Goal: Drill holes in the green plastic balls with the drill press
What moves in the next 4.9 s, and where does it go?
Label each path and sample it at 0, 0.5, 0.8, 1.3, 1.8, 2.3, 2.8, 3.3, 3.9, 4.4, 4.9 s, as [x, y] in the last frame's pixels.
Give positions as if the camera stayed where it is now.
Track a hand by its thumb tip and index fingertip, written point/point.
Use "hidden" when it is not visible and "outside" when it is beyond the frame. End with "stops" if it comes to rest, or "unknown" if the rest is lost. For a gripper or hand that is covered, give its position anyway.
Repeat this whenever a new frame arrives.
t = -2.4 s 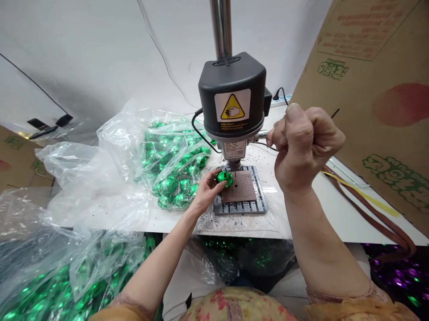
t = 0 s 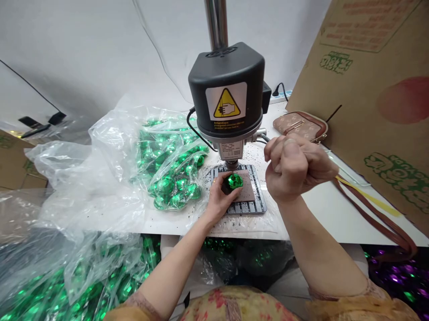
shiny green plastic ball: [234, 182] [234, 183] [233, 183] [240, 252] hidden hidden hidden hidden hidden hidden hidden
shiny green plastic ball: [199, 160] [199, 160] [199, 160] [199, 160] [196, 159] [203, 162] [224, 178] [232, 179] [236, 182] stops
drill press feed lever: [273, 151] [274, 152] [275, 142] [274, 133] [273, 133] [277, 134] [280, 133] [282, 133] [281, 129] [275, 144] [274, 149]
left hand: [240, 187]/[233, 174] [241, 187]/[231, 174] [240, 185]/[231, 174] [244, 271]/[255, 268] [202, 167]/[210, 162] [205, 159]/[206, 154] [225, 179]/[222, 168] [233, 185]/[228, 171] [240, 189]/[233, 172] stops
right hand: [279, 142]/[293, 173] [278, 159]/[291, 181] [289, 121]/[296, 160] [290, 89]/[299, 135] [289, 91]/[293, 139] [290, 95]/[297, 142] [291, 96]/[295, 141] [293, 95]/[295, 142] [285, 81]/[299, 133] [289, 130]/[293, 166] [280, 146]/[293, 175]

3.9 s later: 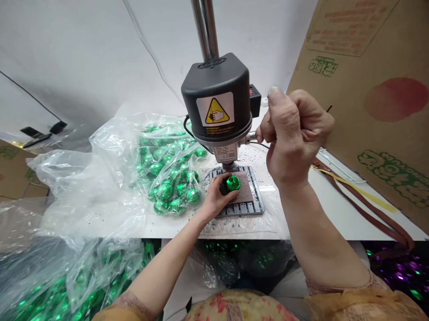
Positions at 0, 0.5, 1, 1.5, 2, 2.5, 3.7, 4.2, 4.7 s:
shiny green plastic ball: [232, 184] [231, 183] [231, 183] [230, 184] [228, 188] [237, 263] hidden hidden hidden
drill press feed lever: [267, 133] [264, 146] [264, 151] [265, 153] [267, 135] [266, 136] [257, 135] [256, 139] [262, 134]
left hand: [238, 190]/[231, 174] [238, 191]/[231, 174] [239, 191]/[231, 175] [238, 191]/[231, 174] [237, 188]/[228, 175] [234, 261]/[251, 257] [169, 195]/[166, 195] [190, 202]/[195, 199] [215, 156]/[215, 157]
right hand: [267, 91]/[285, 136] [275, 133]/[283, 166] [269, 148]/[284, 175] [269, 156]/[284, 177] [273, 96]/[278, 140] [272, 88]/[279, 132] [273, 102]/[279, 142] stops

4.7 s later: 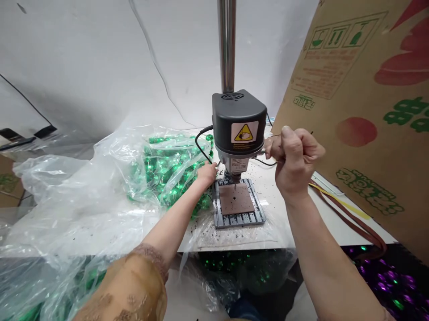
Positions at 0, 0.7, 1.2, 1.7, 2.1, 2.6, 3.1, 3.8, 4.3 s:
shiny green plastic ball: [211, 180] [219, 184] [229, 188] [234, 191] [235, 192] stops
drill press feed lever: [275, 150] [280, 153] [282, 154] [282, 154] [281, 154] [282, 152] [278, 158] [275, 161] [274, 164]
left hand: [218, 169]/[217, 169] [214, 178]/[213, 174] [230, 190]/[223, 182] [235, 198]/[229, 183] [238, 198]/[231, 186] [241, 200]/[233, 186] stops
right hand: [284, 129]/[285, 157] [285, 133]/[288, 162] [285, 133]/[289, 160] [285, 135]/[289, 162] [284, 134]/[288, 163] [283, 129]/[287, 158] [284, 145]/[290, 172] [283, 151]/[290, 177] [278, 161]/[289, 182]

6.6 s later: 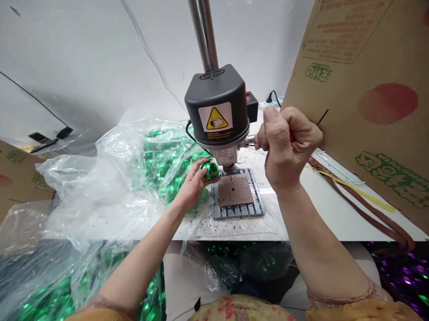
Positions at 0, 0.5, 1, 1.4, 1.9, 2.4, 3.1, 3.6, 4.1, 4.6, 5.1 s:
shiny green plastic ball: [210, 170] [226, 179] [230, 182] [232, 184] [232, 186] [233, 186] [232, 186] [229, 187] hidden hidden hidden
drill press feed lever: [265, 141] [265, 141] [267, 134] [265, 129] [264, 143] [263, 149] [263, 155] [262, 139] [261, 141] [263, 141] [266, 143]
left hand: [208, 167]/[209, 160] [226, 180]/[219, 174] [230, 184]/[225, 172] [235, 191]/[229, 177] [237, 192]/[230, 179] [237, 192]/[230, 179] [237, 193]/[230, 179] [233, 193]/[225, 181] [250, 272]/[254, 263] [205, 191]/[204, 190] [198, 201]/[200, 192]
right hand: [271, 108]/[275, 146] [269, 110]/[274, 147] [266, 92]/[273, 134] [262, 81]/[270, 125] [267, 118]/[274, 157] [269, 142]/[278, 170] [262, 156]/[280, 179] [265, 108]/[277, 143] [266, 107]/[277, 142] [267, 112]/[276, 145] [267, 114]/[276, 149]

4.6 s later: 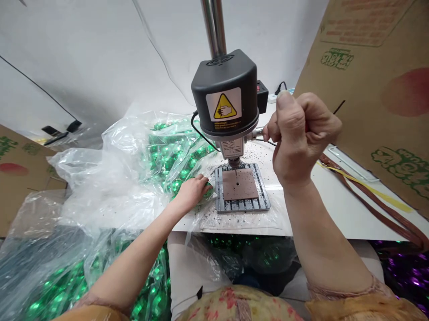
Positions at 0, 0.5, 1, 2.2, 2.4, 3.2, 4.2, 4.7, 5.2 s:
shiny green plastic ball: [206, 189] [204, 186] [208, 181] [227, 174] [223, 174] [224, 183] [238, 179] stops
drill press feed lever: [274, 131] [277, 132] [277, 132] [281, 133] [281, 133] [280, 135] [283, 132] [278, 136] [274, 144]
left hand: [209, 184]/[208, 183] [202, 194]/[204, 185] [205, 188]/[207, 182] [225, 172]/[221, 168] [219, 169]/[219, 165] [227, 182]/[223, 173] [243, 187]/[236, 172] stops
right hand: [281, 97]/[287, 135] [280, 99]/[287, 140] [282, 100]/[286, 142] [283, 105]/[287, 145] [282, 105]/[287, 146] [282, 108]/[284, 147] [279, 102]/[288, 143] [280, 112]/[285, 153] [281, 137]/[289, 166]

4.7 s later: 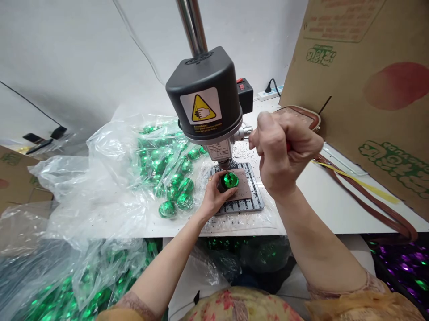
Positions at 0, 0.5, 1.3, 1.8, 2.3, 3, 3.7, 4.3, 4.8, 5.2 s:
shiny green plastic ball: [230, 181] [230, 181] [230, 181] [234, 213] hidden hidden hidden hidden hidden hidden
shiny green plastic ball: hidden hidden hidden hidden hidden hidden [193, 169] [202, 164] [209, 161] [209, 161]
drill press feed lever: [261, 138] [258, 146] [258, 151] [259, 127] [256, 132] stops
left hand: [238, 188]/[228, 173] [238, 189]/[229, 173] [238, 188]/[227, 173] [242, 225]/[238, 208] [233, 248]/[236, 245] [145, 167]/[151, 166] [174, 192]/[169, 189] [208, 162]/[209, 159] [203, 162]/[203, 160] [217, 160]/[214, 156]
right hand: [260, 113]/[269, 155] [263, 139]/[275, 168] [257, 153]/[274, 177] [260, 80]/[275, 127] [261, 88]/[270, 136] [259, 93]/[269, 140] [260, 96]/[269, 142] [261, 99]/[266, 144] [261, 101]/[268, 147] [261, 104]/[269, 147]

